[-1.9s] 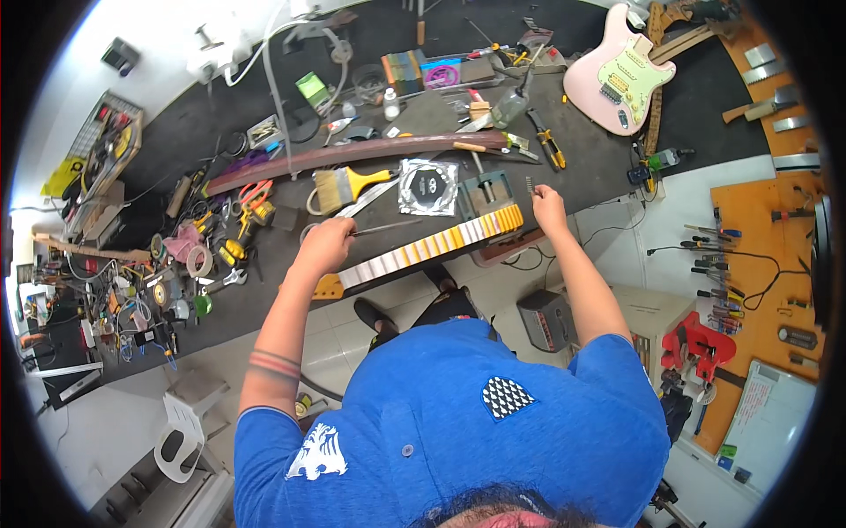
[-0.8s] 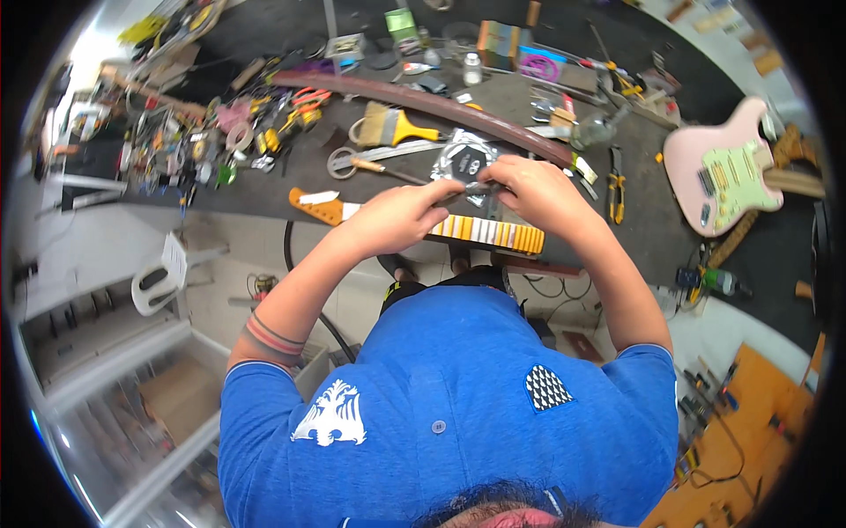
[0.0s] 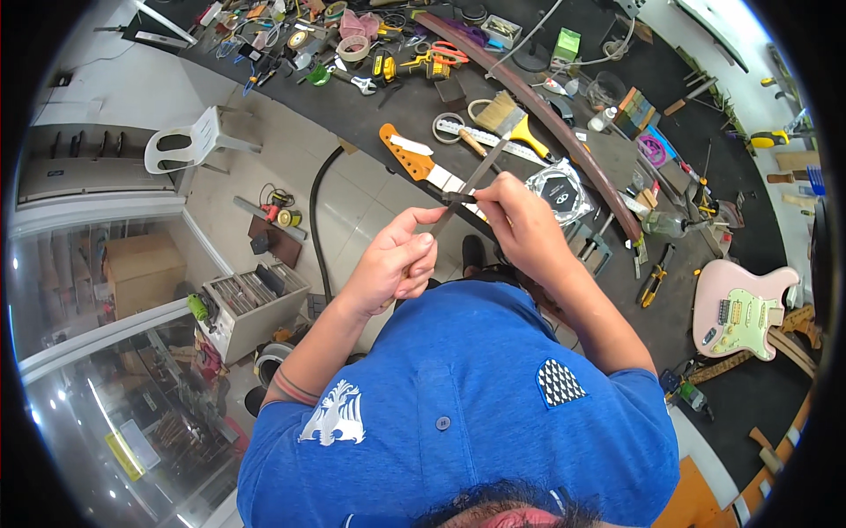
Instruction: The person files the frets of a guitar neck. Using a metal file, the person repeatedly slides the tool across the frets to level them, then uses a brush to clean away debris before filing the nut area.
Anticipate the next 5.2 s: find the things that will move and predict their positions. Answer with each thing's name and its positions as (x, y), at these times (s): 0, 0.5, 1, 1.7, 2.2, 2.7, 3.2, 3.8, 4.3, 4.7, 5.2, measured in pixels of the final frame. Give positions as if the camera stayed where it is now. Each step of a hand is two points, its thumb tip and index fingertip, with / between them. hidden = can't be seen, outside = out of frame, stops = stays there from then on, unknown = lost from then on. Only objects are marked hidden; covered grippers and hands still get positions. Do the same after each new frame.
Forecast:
flat metal file: (469, 183) (453, 189) (438, 165) (323, 86) (333, 65) (351, 58) (344, 49) (372, 89) (400, 119) (409, 129) (415, 117)
small black wire brush: (461, 198) (498, 163) (514, 147) (437, 57) outside hidden hidden hidden hidden hidden hidden
wooden-handled wire brush: hidden hidden hidden hidden hidden outside outside (447, 62) (465, 92) (447, 112) (468, 125)
left hand: (424, 232)/(443, 212) (413, 229)/(433, 208) (394, 221)/(413, 194) (310, 152)/(308, 124) (307, 113)/(313, 90) (316, 101)/(329, 80) (313, 85)/(330, 81) (337, 116)/(349, 111) (359, 146)/(369, 134) (366, 154)/(376, 141) (367, 154)/(377, 142)
right hand: (492, 204)/(493, 197) (508, 175)/(512, 169) (518, 153)/(524, 151) (450, 58)/(446, 52) outside outside outside (466, 84)/(476, 76) (495, 119)/(506, 110) (484, 136)/(496, 125) (485, 153)/(495, 141)

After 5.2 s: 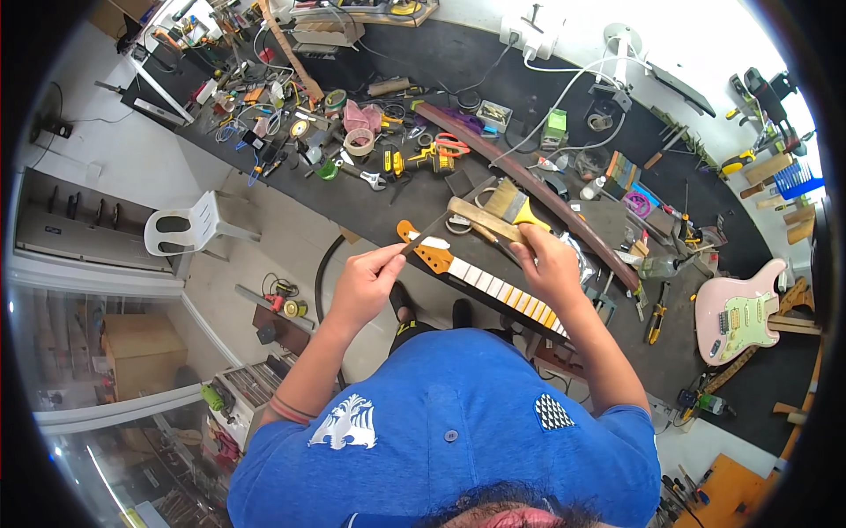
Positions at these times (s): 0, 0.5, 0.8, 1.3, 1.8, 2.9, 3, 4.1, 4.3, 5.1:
flat metal file: (443, 219) (438, 238) (441, 231) (450, 214) (444, 204) (455, 228) (468, 222) (449, 233) (444, 215) (442, 239)
wooden-handled wire brush: (489, 222) (449, 231) (435, 232) (436, 229) (453, 227) (442, 242) (431, 241) (484, 224) (497, 218) (508, 206)
left hand: (404, 257)/(409, 244) (406, 267)/(411, 255) (399, 268)/(403, 257) (408, 257)/(409, 253) (402, 253)/(412, 248) (420, 265)/(419, 248) (422, 267)/(421, 250) (417, 266)/(420, 254) (410, 269)/(412, 256) (408, 276)/(409, 267)
right hand: (507, 246)/(514, 233) (482, 251)/(490, 237) (472, 251)/(479, 235) (466, 252)/(472, 236) (472, 251)/(477, 237) (467, 265)/(474, 249) (465, 264)/(471, 248) (510, 251)/(518, 235) (516, 246)/(524, 232) (530, 231)/(536, 219)

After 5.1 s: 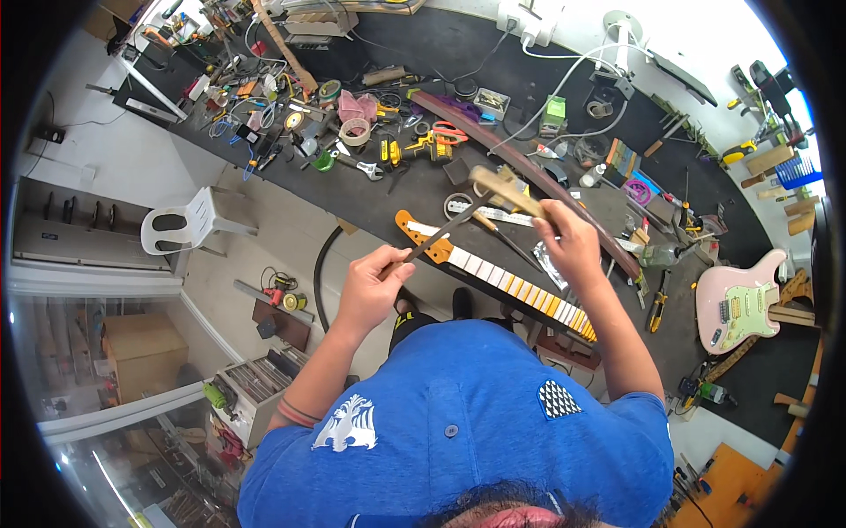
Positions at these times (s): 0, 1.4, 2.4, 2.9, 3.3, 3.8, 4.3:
flat metal file: (444, 230) (426, 217) (438, 201) (426, 203) (456, 213) (350, 181) (368, 242)
wooden-handled wire brush: (512, 195) (480, 198) (532, 169) (504, 192) (472, 205) (491, 224) (473, 168)
left hand: (411, 267)/(411, 258) (400, 257)/(399, 250) (397, 245)/(393, 241) (392, 243)/(387, 237) (407, 241)/(405, 237) (354, 211)/(356, 210) (367, 278)/(375, 273)
right hand: (534, 221)/(540, 208) (507, 224)/(516, 211) (550, 199)/(557, 193) (523, 221)/(532, 210) (506, 229)/(515, 217) (508, 249)/(516, 236) (482, 192)/(482, 174)

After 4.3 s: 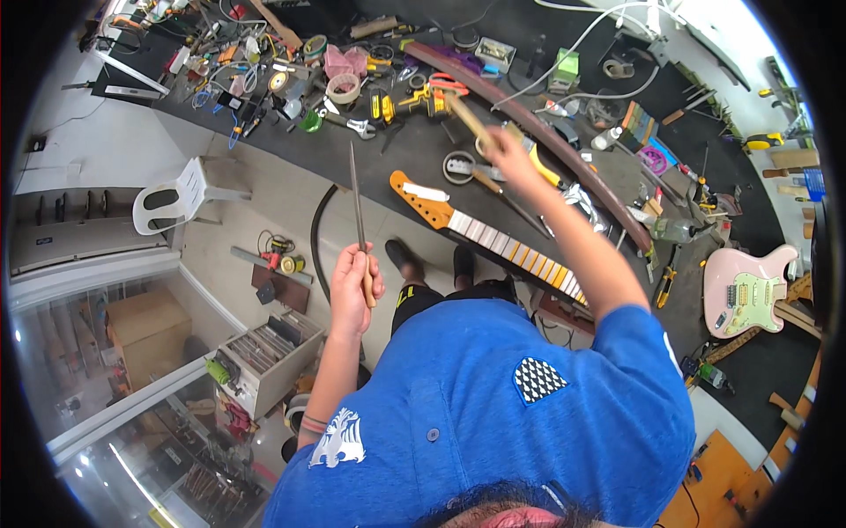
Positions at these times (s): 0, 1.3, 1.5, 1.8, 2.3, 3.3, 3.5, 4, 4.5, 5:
flat metal file: (358, 211) (480, 279) (489, 264) (500, 240) (505, 235) (500, 242) (489, 264) (493, 258) (498, 245) (503, 233)
left hand: (359, 251)/(368, 244) (451, 321)/(457, 300) (458, 310)/(466, 289) (470, 292)/(477, 269) (475, 289)/(482, 267) (473, 294)/(483, 269) (462, 308)/(472, 285) (465, 307)/(474, 283) (467, 301)/(476, 278) (474, 291)/(482, 266)
right hand: (484, 150)/(484, 131) (513, 266)/(502, 248) (513, 268)/(502, 249) (510, 270)/(500, 249) (509, 272)/(501, 250) (516, 271)/(499, 251) (514, 271)/(499, 251) (514, 270)/(499, 251) (509, 271)/(498, 253) (508, 272)/(497, 253)

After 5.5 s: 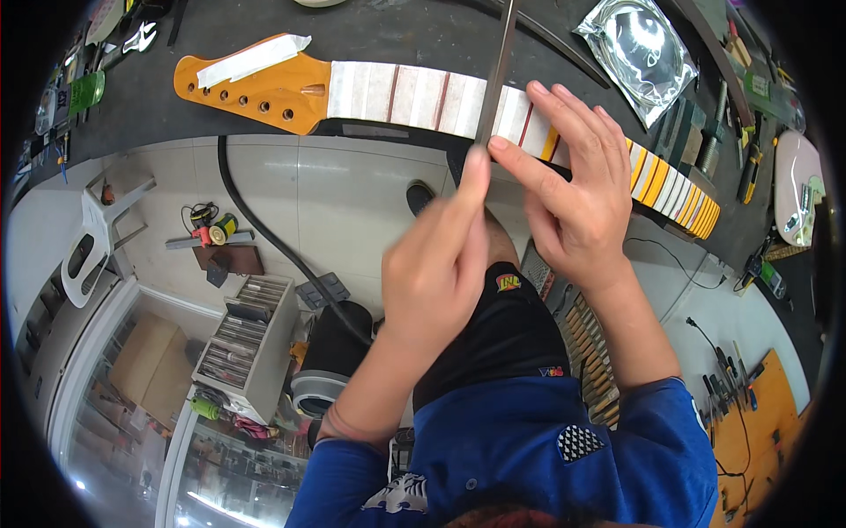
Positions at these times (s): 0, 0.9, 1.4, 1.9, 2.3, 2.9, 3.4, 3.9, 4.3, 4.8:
flat metal file: (500, 66) (458, 206) (508, 52) (506, 65) (503, 38) (463, 202) (463, 201) (421, 98) (470, 187) (494, 95)
left hand: (467, 225)/(473, 166) (423, 305)/(426, 271) (470, 212)/(475, 154) (466, 219)/(479, 162) (472, 194)/(479, 126) (439, 304)/(450, 274) (437, 297)/(448, 265) (443, 248)/(428, 193) (443, 300)/(438, 267) (453, 252)/(466, 197)

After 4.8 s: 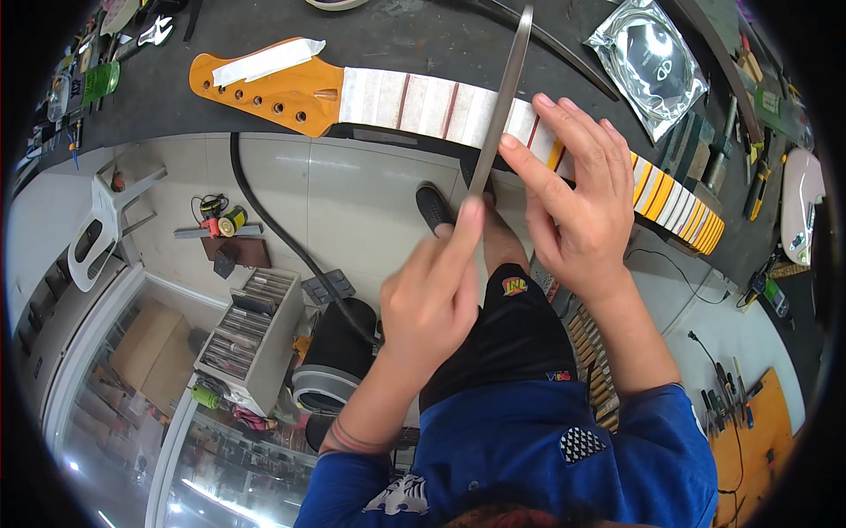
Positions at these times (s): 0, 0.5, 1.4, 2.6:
flat metal file: (504, 103) (493, 135) (498, 116) (502, 90)
left hand: (457, 256)/(471, 204) (454, 264)/(463, 222) (456, 255)/(465, 208) (461, 247)/(469, 195)

